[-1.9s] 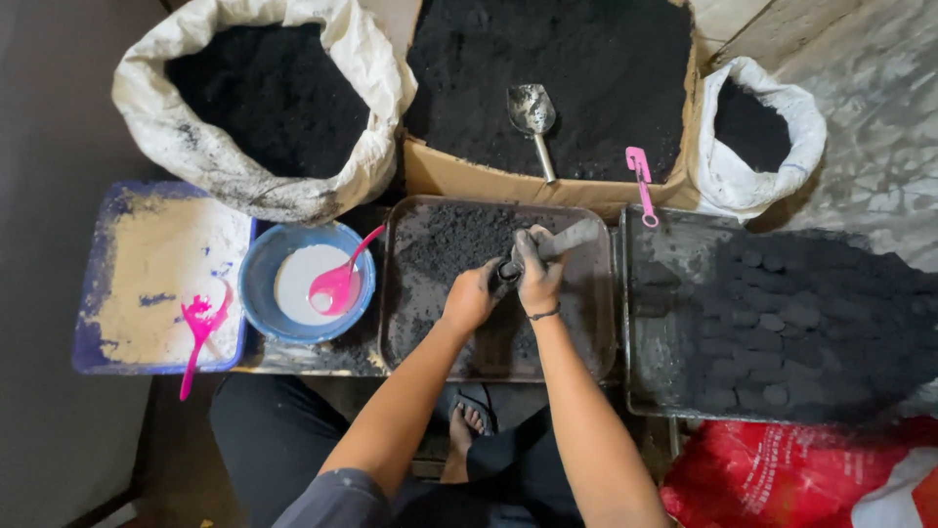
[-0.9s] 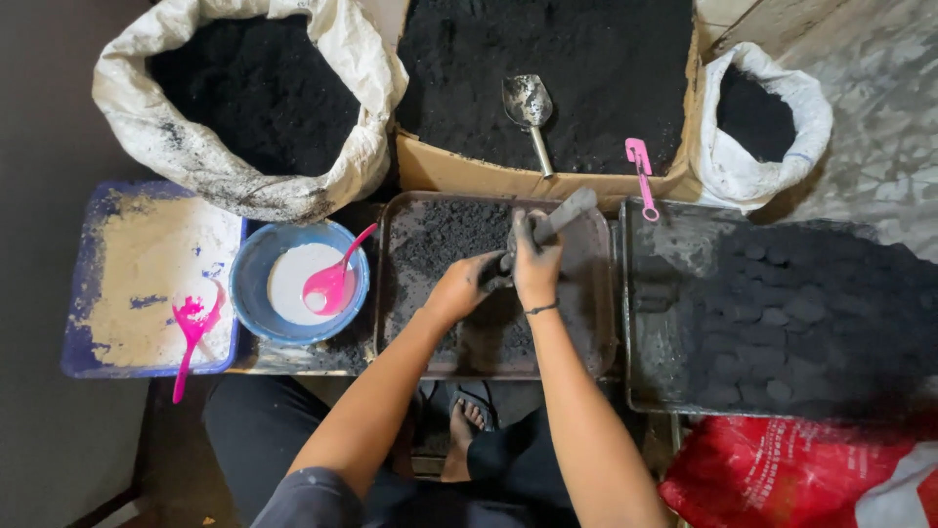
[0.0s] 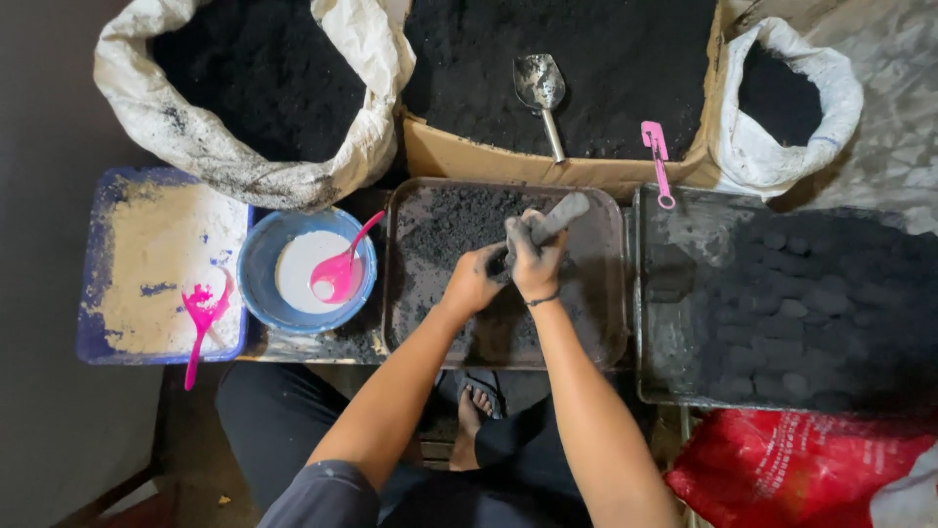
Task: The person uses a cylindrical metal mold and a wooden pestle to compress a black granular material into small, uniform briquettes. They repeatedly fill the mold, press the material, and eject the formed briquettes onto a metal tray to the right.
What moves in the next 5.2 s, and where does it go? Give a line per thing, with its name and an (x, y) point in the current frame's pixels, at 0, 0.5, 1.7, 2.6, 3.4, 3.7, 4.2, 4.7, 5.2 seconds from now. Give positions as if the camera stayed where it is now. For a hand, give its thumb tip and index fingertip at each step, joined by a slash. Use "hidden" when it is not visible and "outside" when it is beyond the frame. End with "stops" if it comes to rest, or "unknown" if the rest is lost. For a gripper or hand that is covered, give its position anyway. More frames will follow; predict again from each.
long gray wooden pestle: (541, 230) (535, 232) (511, 230) (528, 258) (542, 245) (536, 242) (569, 262) (562, 253) (554, 251)
left hand: (514, 273)/(515, 247) (502, 272)/(506, 250) (500, 276)/(497, 271) (504, 277)/(504, 261) (510, 272)/(512, 252) stops
right hand: (512, 215)/(518, 247) (512, 215)/(519, 243) (486, 220)/(502, 247) (503, 238)/(510, 242) (519, 222)/(521, 254) (514, 221)/(519, 252) (547, 234)/(551, 256) (535, 228)/(540, 256) (529, 226)/(531, 258)

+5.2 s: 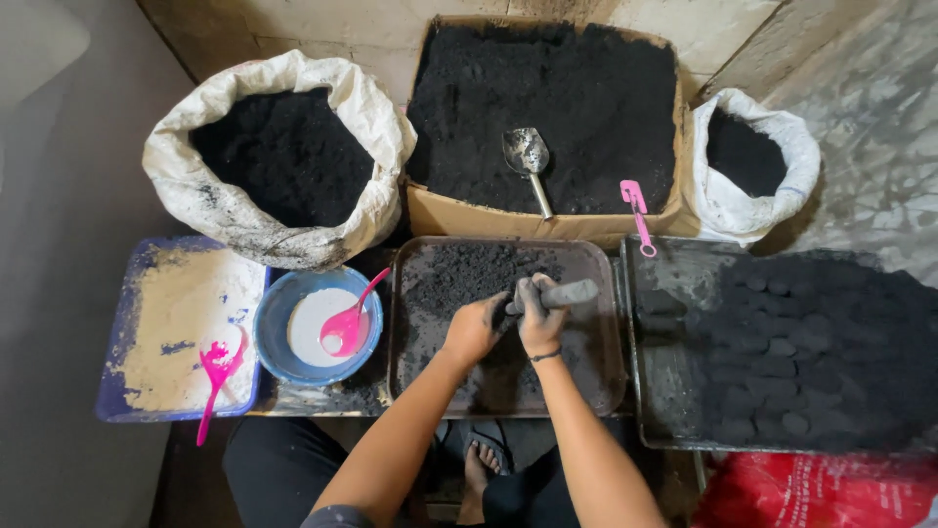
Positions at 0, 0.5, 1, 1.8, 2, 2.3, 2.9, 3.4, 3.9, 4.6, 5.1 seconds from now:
long gray wooden pestle: (547, 298) (541, 325) (537, 300) (557, 298) (555, 289) (551, 283) (545, 283) (557, 257) (531, 269) (528, 273) (543, 279)
right hand: (523, 276)/(526, 306) (516, 302)/(524, 328) (516, 281)/(518, 306) (536, 279)/(543, 300) (532, 270)/(537, 290) (528, 265)/(537, 291) (520, 271)/(526, 296) (537, 245)/(541, 258) (511, 259)/(516, 282) (509, 263)/(517, 286) (528, 260)/(539, 270)

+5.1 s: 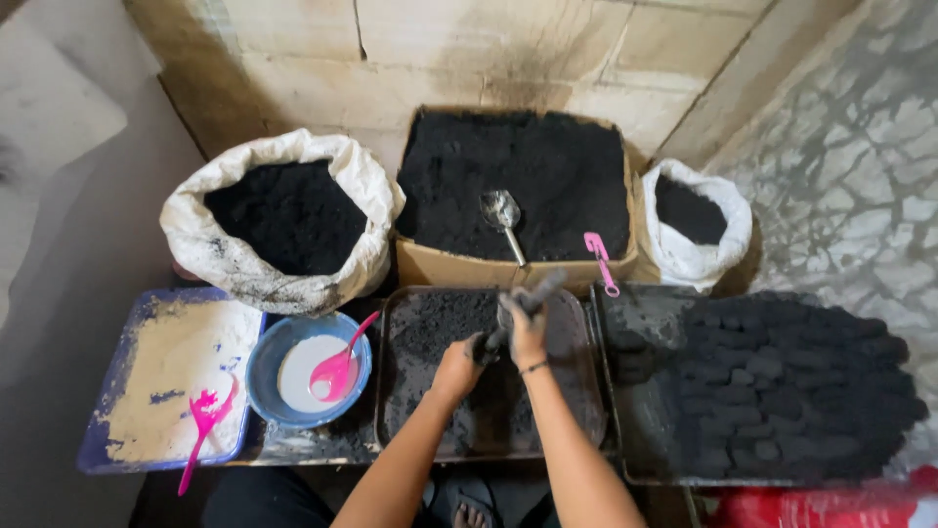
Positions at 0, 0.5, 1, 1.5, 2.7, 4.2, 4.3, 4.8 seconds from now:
long gray wooden pestle: (519, 311) (525, 317) (513, 309) (534, 322) (509, 327) (490, 315) (498, 316) (610, 291)
right hand: (505, 294)/(515, 303) (503, 307)/(508, 323) (493, 299)/(500, 324) (522, 288)/(522, 317) (493, 310)/(501, 335) (463, 312)/(479, 336) (478, 307)/(491, 329) (591, 275)/(588, 291)

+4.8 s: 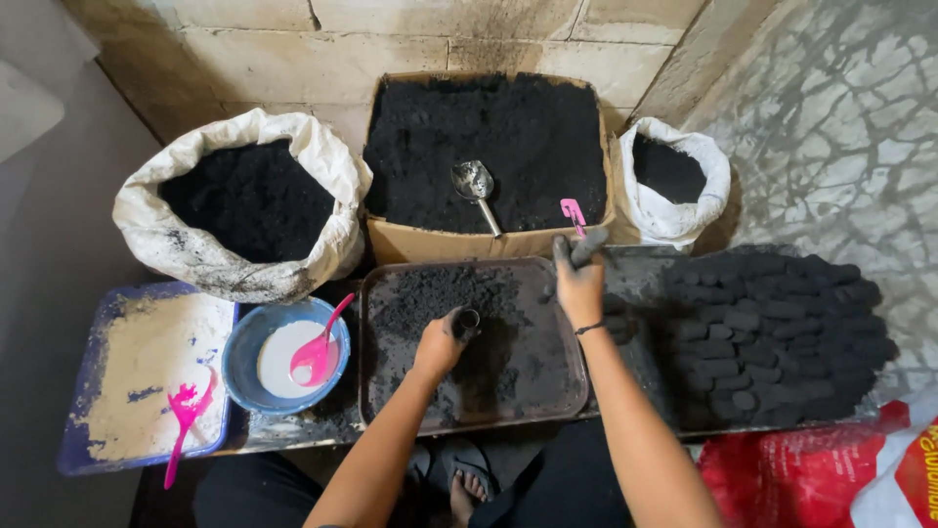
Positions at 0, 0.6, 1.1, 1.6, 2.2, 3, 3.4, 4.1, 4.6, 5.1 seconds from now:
long gray wooden pestle: (577, 257) (528, 369) (528, 369) (528, 369) (528, 369) (534, 373) (528, 423) (536, 446) (548, 446) (552, 447)
cylindrical metal mold: (463, 326) (464, 327) (466, 323) (470, 290) (461, 299) (461, 290) (459, 295) (498, 316) (541, 335) (528, 334)
left hand: (471, 330)/(467, 314) (472, 330)/(463, 313) (461, 337)/(457, 316) (469, 339)/(450, 314) (464, 314)/(451, 323) (469, 290)/(474, 302) (461, 290)/(476, 298) (505, 315)/(511, 337) (555, 349)/(546, 360) (549, 347)/(537, 357)
right hand: (560, 241)/(558, 258) (540, 390)/(527, 375) (456, 332)/(467, 308) (459, 300)/(471, 278) (470, 333)/(480, 302) (529, 362)/(534, 355) (521, 412)/(514, 391) (526, 418)/(519, 414) (543, 399)/(537, 400) (536, 406)/(532, 412)

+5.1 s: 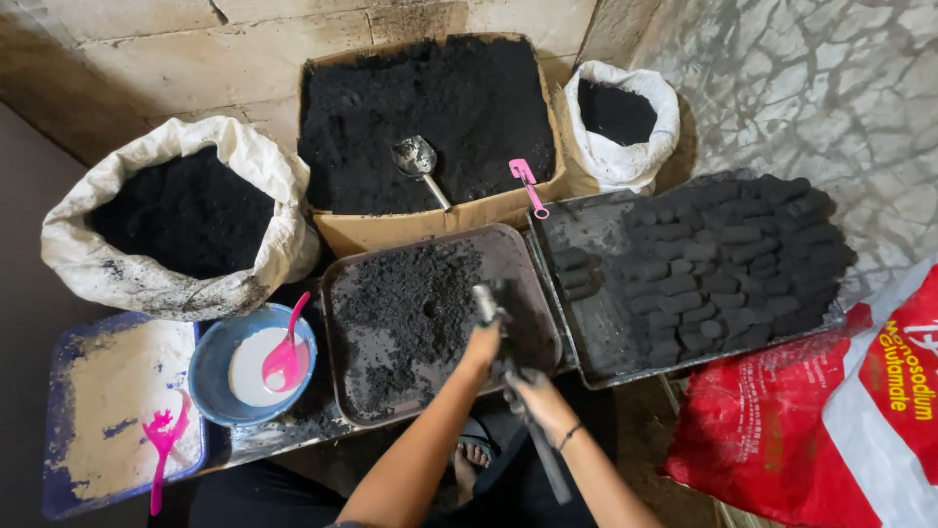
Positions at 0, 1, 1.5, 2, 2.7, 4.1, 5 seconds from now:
long gray wooden pestle: (528, 411) (481, 313) stops
cylindrical metal mold: (485, 305) (365, 321) (356, 325) (356, 325) (356, 325) (371, 318) (438, 290)
black cylindrical briquette: hidden hidden (409, 308) (400, 299) (418, 297) (579, 306) (579, 306)
left hand: (511, 314)/(504, 325) (378, 354)/(338, 330) (426, 296)/(411, 297) (393, 297)/(393, 285) (412, 292)/(411, 287) (376, 327)/(358, 324) (359, 343)/(346, 338)
right hand: (506, 373)/(504, 380) (470, 300)/(494, 288) (476, 276)/(492, 272) (404, 298)/(406, 266) (408, 316)/(408, 264) (482, 326)/(499, 313) (425, 299)/(438, 280)

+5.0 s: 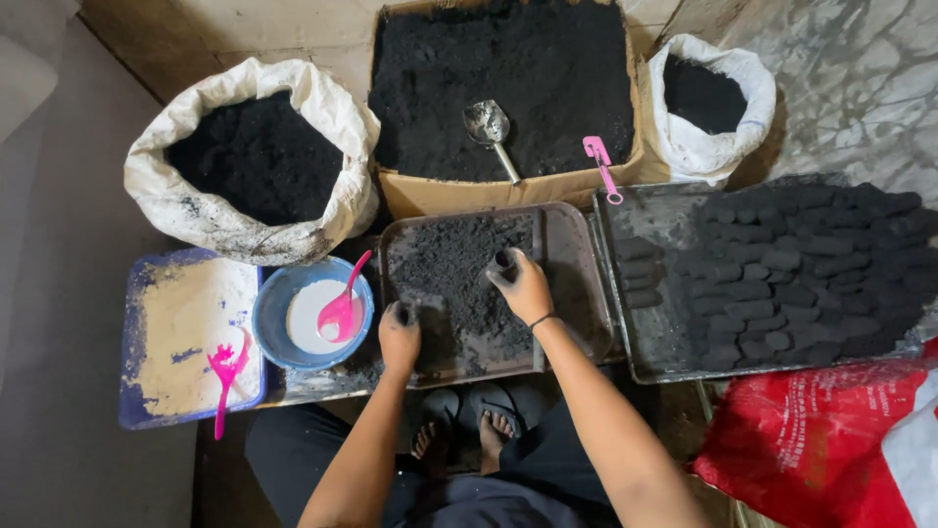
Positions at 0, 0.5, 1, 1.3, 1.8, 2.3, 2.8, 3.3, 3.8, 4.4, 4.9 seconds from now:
cylindrical metal mold: (504, 265) (491, 275) stops
left hand: (416, 307)/(402, 301) (459, 307)/(432, 288) (496, 310)/(461, 251) (487, 307)/(468, 250) (499, 289)/(483, 257) (493, 283)/(484, 262) (491, 288)/(482, 258) (483, 308)/(460, 246) (479, 323)/(458, 273) (475, 265)/(463, 260) (472, 260)/(466, 259)
right hand: (489, 273)/(503, 255) (477, 287)/(497, 258) (503, 268)/(487, 240) (503, 290)/(494, 247) (514, 283)/(503, 263) (503, 266)/(503, 245) (484, 270)/(484, 248) (499, 312)/(495, 249) (505, 299)/(502, 278) (500, 274)/(503, 251) (502, 264)/(506, 246)

